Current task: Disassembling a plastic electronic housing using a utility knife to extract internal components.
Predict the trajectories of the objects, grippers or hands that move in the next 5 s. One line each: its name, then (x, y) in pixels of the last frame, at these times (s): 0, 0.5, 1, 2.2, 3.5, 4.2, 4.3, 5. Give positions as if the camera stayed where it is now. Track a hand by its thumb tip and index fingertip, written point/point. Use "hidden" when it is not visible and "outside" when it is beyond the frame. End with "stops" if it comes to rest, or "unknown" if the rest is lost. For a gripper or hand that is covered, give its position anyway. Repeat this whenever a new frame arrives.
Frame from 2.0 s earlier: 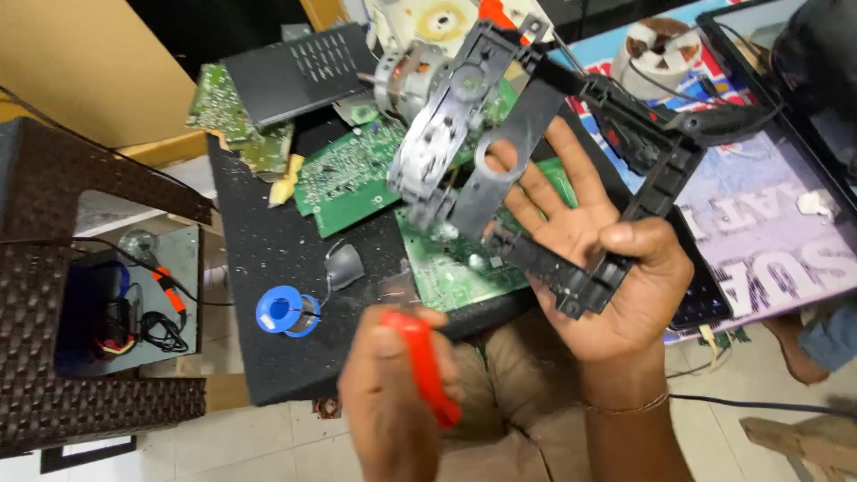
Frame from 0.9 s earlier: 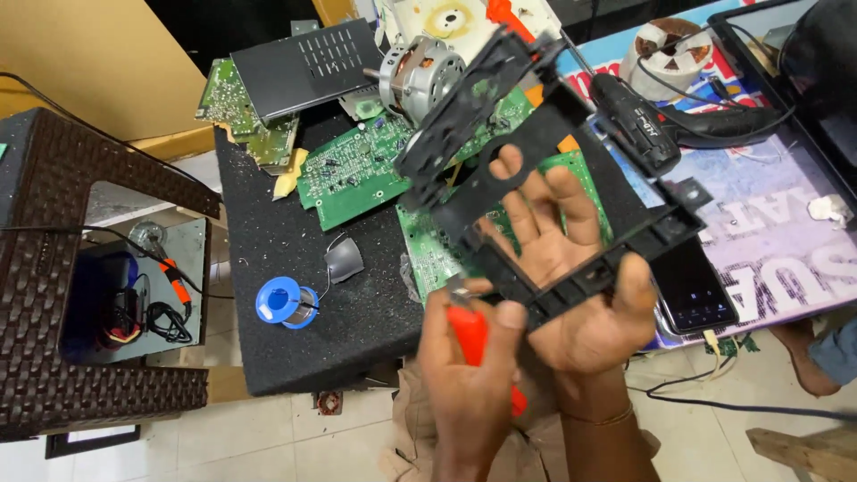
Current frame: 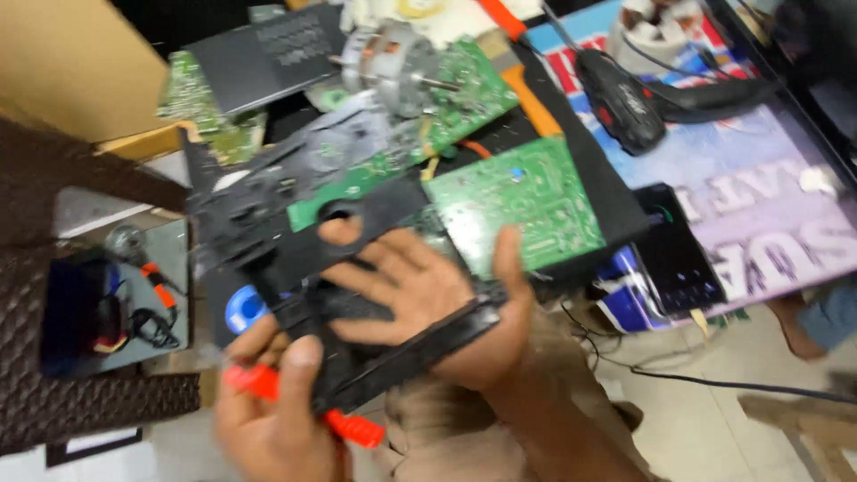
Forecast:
black plastic drive frame: (341, 261) (414, 217) (462, 182) (456, 186) (504, 179) (492, 233) (486, 236) (454, 251)
red utility knife: (288, 395) (344, 374) (394, 384) (450, 360) (438, 354) (408, 361) (405, 362) (428, 372)
left hand: (303, 347)/(270, 327) (285, 351)/(320, 303) (381, 357)/(415, 325) (503, 331)/(462, 359) (452, 318)/(454, 347) (417, 324)/(430, 321) (415, 326)/(429, 325) (444, 333)/(454, 340)
right hand: (512, 231)/(373, 231) (516, 281)/(446, 212) (518, 263)/(472, 151) (522, 221)/(471, 158) (621, 225)/(501, 180) (615, 203)/(509, 247) (590, 207)/(505, 236) (539, 236)/(461, 203)

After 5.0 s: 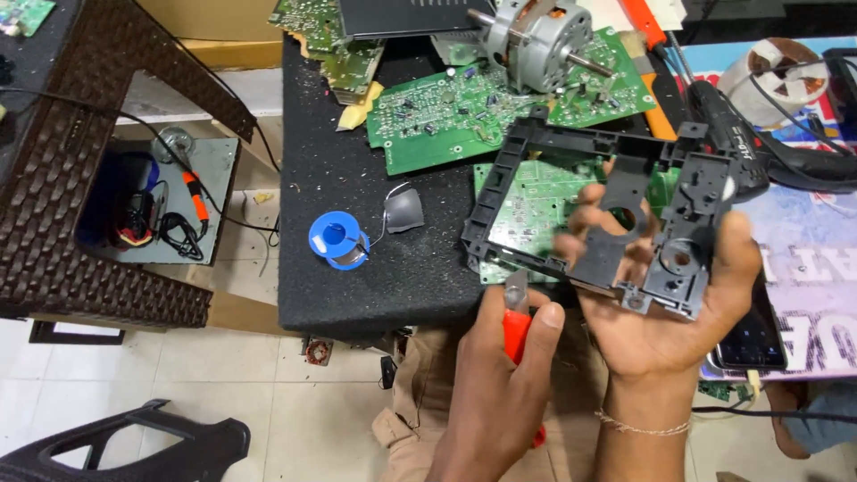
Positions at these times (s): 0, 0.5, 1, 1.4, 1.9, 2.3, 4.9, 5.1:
black plastic drive frame: (609, 221) (643, 212) (695, 224) (699, 266) (704, 281) (695, 270) (809, 221) (798, 230)
red utility knife: (516, 341) (495, 335) (518, 359) (528, 368) (534, 382) (515, 372) (549, 443) (553, 445)
left hand: (550, 306)/(547, 318) (519, 298)/(513, 335) (584, 338)/(546, 348) (610, 360)/(530, 361) (607, 369)/(531, 396) (587, 356)/(511, 376) (532, 433)/(566, 455) (540, 430)/(562, 449)
right hand: (742, 222)/(628, 175) (731, 271)/(659, 188) (768, 320)/(699, 222) (776, 385)/(737, 246) (792, 413)/(722, 304) (770, 371)/(699, 284) (843, 355)/(801, 249) (832, 365)/(794, 259)

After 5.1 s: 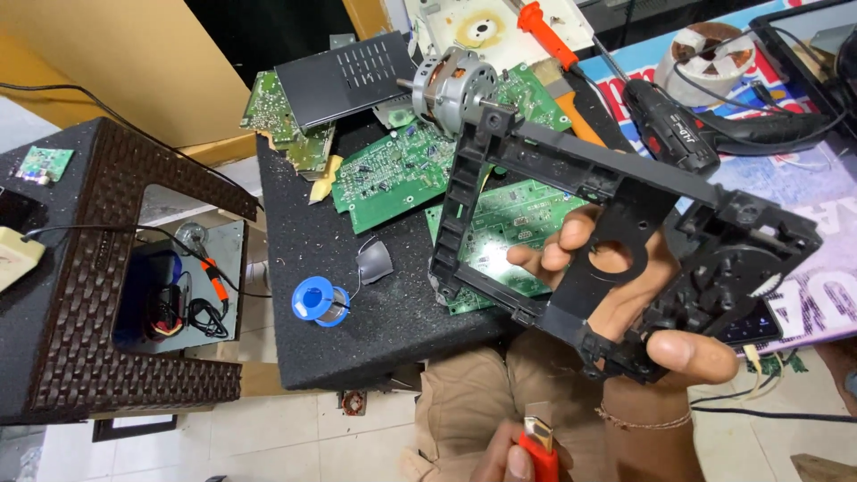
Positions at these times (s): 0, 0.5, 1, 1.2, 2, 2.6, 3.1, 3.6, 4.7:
black plastic drive frame: (613, 238) (612, 246) (612, 243) (602, 252) (581, 253) (561, 247) (537, 245) (534, 247) (562, 230)
red utility knife: (540, 455) (522, 441) (515, 418) (507, 397) (508, 382) (505, 379) (500, 382) (494, 392) (498, 378)
left hand: (521, 442)/(554, 458) (503, 417)/(548, 425) (555, 408)/(543, 394) (590, 395)/(527, 381) (588, 385)/(519, 366) (567, 370)/(515, 369) (557, 369)/(495, 387) (534, 375)/(491, 399) (520, 340)/(520, 360)
right hand: (663, 344)/(614, 263) (659, 348)/(604, 270) (652, 349)/(616, 208) (644, 346)/(600, 219) (617, 341)/(598, 236) (589, 321)/(554, 233) (562, 313)/(506, 229) (584, 291)/(510, 212) (624, 295)/(582, 187)

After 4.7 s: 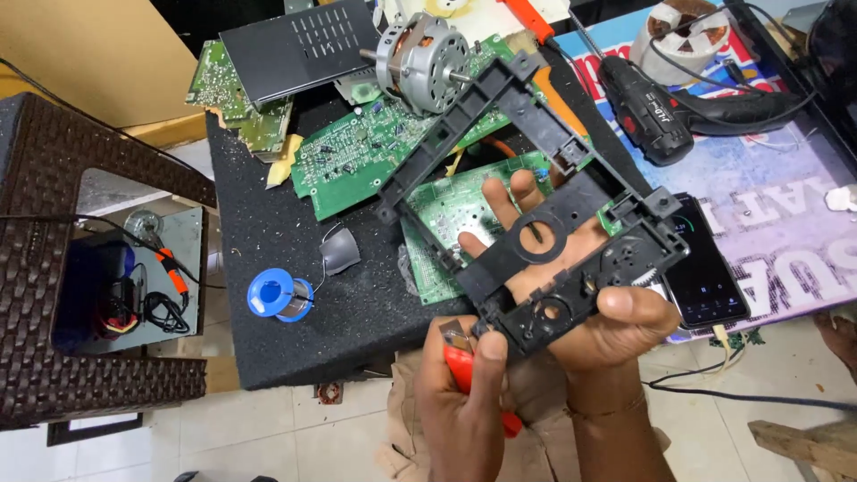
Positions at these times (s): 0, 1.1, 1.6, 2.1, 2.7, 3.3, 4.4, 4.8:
black plastic drive frame: (533, 217) (521, 225) (530, 236) (533, 239) (582, 233) (607, 230) (588, 230) (579, 240)
red utility knife: (467, 375) (418, 334) (423, 375) (510, 391) (512, 396) (522, 399) (517, 402) (493, 394)
left hand: (490, 335)/(491, 355) (445, 294)/(439, 322) (423, 338)/(440, 332) (529, 370)/(537, 391) (585, 387)/(514, 389) (599, 402)/(515, 393) (588, 393)/(509, 390) (563, 386)/(487, 398)
right hand: (598, 290)/(554, 171) (642, 222)/(549, 185) (594, 224)/(574, 199) (618, 227)/(592, 222) (625, 228)/(629, 265) (642, 271)/(656, 293) (617, 283)/(634, 302) (615, 260)/(631, 290)

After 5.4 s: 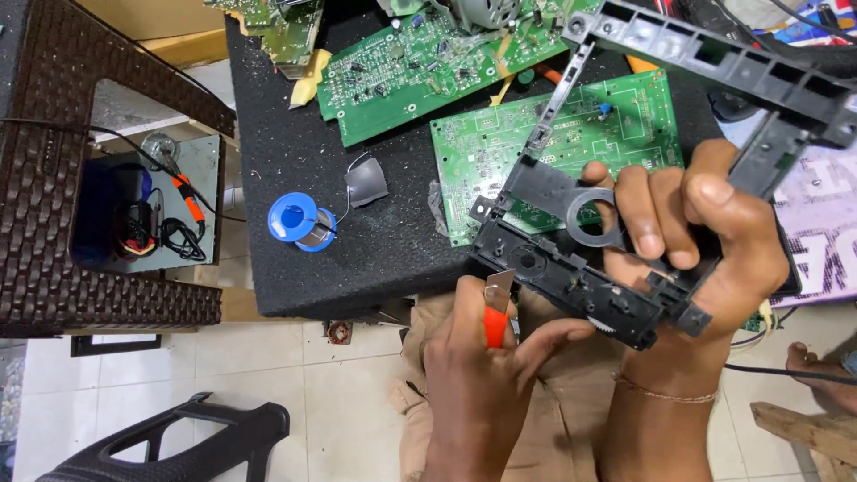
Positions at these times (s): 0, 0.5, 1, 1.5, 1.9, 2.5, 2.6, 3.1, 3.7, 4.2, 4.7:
black plastic drive frame: (643, 174) (647, 172) (625, 198) (623, 208) (625, 211) (623, 214) (622, 215) (618, 216) (620, 216) (620, 210) (622, 203)
red utility knife: (494, 324) (499, 315) (488, 309) (492, 290) (491, 285) (485, 285) (484, 286) (482, 288) (475, 299) (470, 303) (504, 306)
left hand: (584, 321)/(492, 330) (592, 328)/(494, 307) (557, 310)/(480, 311) (538, 295)/(478, 303) (524, 283)/(472, 297) (515, 287)/(457, 296) (515, 287)/(456, 297) (512, 292)/(453, 293) (514, 295)/(456, 290) (513, 324)/(465, 299) (513, 317)/(502, 315)
right hand: (697, 188)/(709, 231) (684, 208)/(698, 242) (668, 183)/(692, 239) (664, 178)/(691, 244) (664, 180)/(687, 255) (668, 187)/(684, 257) (669, 188)/(679, 250) (668, 189)/(672, 240) (673, 191)/(675, 241) (672, 182)/(685, 239) (671, 179)/(676, 224)

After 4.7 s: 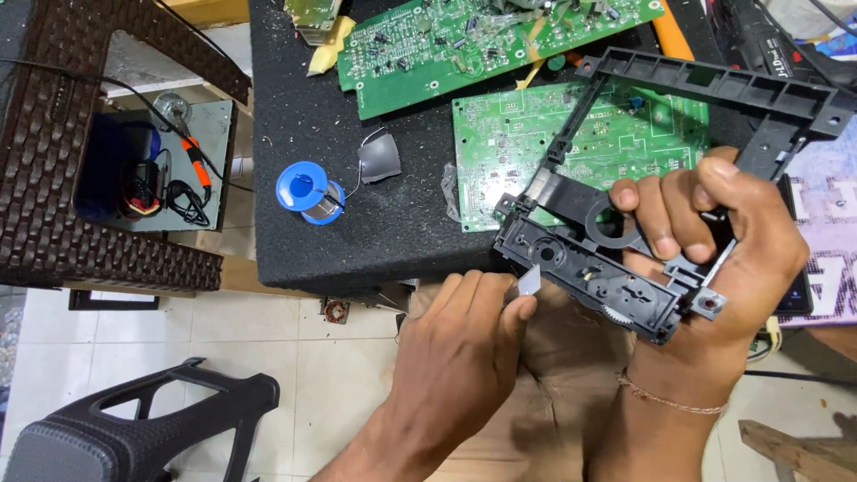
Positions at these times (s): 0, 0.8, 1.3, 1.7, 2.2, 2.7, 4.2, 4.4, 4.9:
black plastic drive frame: (653, 194) (652, 191) (649, 186) (649, 181) (651, 183) (634, 185) (636, 178) stops
red utility knife: (516, 292) (502, 311) (507, 312) (510, 314) (509, 311) (504, 309) (516, 308) (511, 310) (510, 305)
left hand: (525, 303)/(512, 302) (540, 294)/(540, 290) (544, 292)/(559, 290) (551, 287)/(569, 271) (551, 284)/(558, 291) (541, 286)/(563, 262) (559, 287)/(563, 291) (555, 288)/(557, 293) (553, 286)/(563, 284)
right hand: (710, 173)/(710, 221) (705, 170)/(713, 223) (697, 163)/(718, 224) (695, 161)/(726, 223) (693, 162)/(724, 224) (690, 169)/(712, 223) (679, 183)/(708, 209) (678, 182)/(708, 205) (689, 164)/(715, 208)

